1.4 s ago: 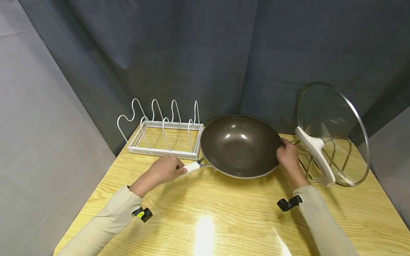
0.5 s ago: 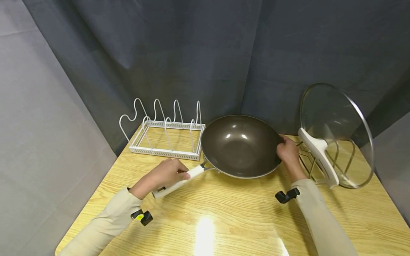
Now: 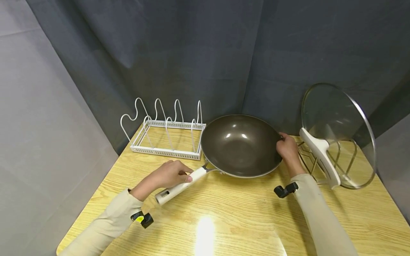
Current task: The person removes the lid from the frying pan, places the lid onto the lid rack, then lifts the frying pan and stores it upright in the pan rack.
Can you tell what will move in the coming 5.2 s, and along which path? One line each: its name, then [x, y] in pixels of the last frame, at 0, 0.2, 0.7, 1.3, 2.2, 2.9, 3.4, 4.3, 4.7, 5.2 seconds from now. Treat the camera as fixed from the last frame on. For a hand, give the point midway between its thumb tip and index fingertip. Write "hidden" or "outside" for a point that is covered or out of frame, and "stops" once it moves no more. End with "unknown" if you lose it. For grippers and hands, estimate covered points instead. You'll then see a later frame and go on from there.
left hand: [199, 174] [200, 176] [202, 181] [206, 186] [217, 193] [227, 197] [231, 199] [232, 199] [232, 198] [228, 196]
right hand: [285, 137] [284, 136] [282, 134] [279, 132] [274, 128] [271, 125] [270, 123] [271, 120] [271, 117] [273, 117]

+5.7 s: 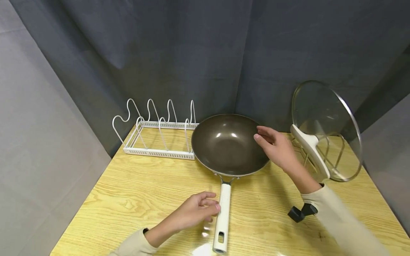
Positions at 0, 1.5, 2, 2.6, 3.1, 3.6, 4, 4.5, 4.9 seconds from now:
left hand: [223, 198] [231, 213] [232, 214] [231, 214] [233, 216] stops
right hand: [261, 131] [232, 186] [221, 181] [223, 179] [223, 180] [223, 183] stops

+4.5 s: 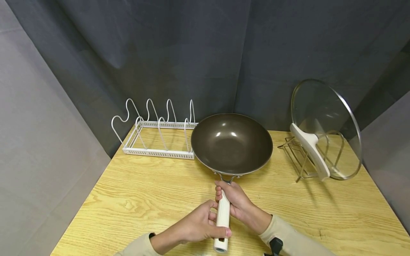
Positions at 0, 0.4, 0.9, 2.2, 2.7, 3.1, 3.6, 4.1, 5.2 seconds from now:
frying pan with white handle: [232, 144] [232, 144] [232, 143] [235, 135] [235, 131] [235, 128] [233, 123] [230, 120] [224, 111]
left hand: [232, 218] [232, 217] [236, 220] [237, 218] [237, 218] [236, 214] [234, 213] [228, 216] [222, 213]
right hand: [222, 183] [222, 183] [222, 183] [224, 177] [224, 174] [222, 172] [220, 168] [216, 166] [212, 161]

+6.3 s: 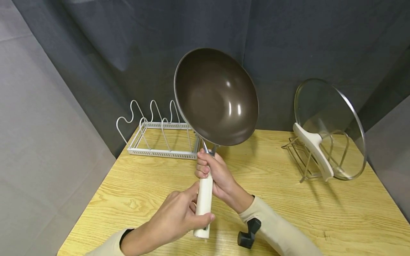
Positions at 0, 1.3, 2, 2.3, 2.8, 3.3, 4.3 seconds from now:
frying pan with white handle: [215, 100] [199, 84] [190, 76] [185, 74] [178, 71] [174, 67] [167, 65]
left hand: [217, 205] [206, 195] [201, 190] [198, 189] [193, 187] [190, 183] [182, 180]
right hand: [206, 154] [195, 146] [189, 142] [185, 140] [180, 137] [177, 135] [171, 133]

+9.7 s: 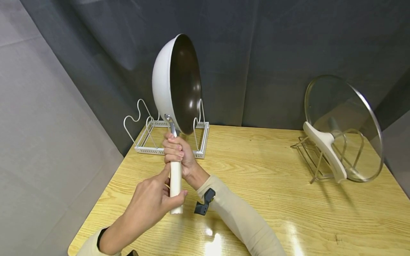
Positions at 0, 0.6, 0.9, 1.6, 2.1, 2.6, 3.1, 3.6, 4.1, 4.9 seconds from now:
frying pan with white handle: [177, 86] [178, 90] [179, 91] [180, 93] [181, 94] [182, 96] [182, 97] [182, 99] [183, 100] [183, 103]
left hand: [188, 182] [188, 182] [189, 183] [190, 185] [191, 184] [192, 185] [194, 186] stops
right hand: [179, 139] [180, 141] [181, 142] [182, 142] [183, 143] [184, 144] [185, 145] [185, 146] stops

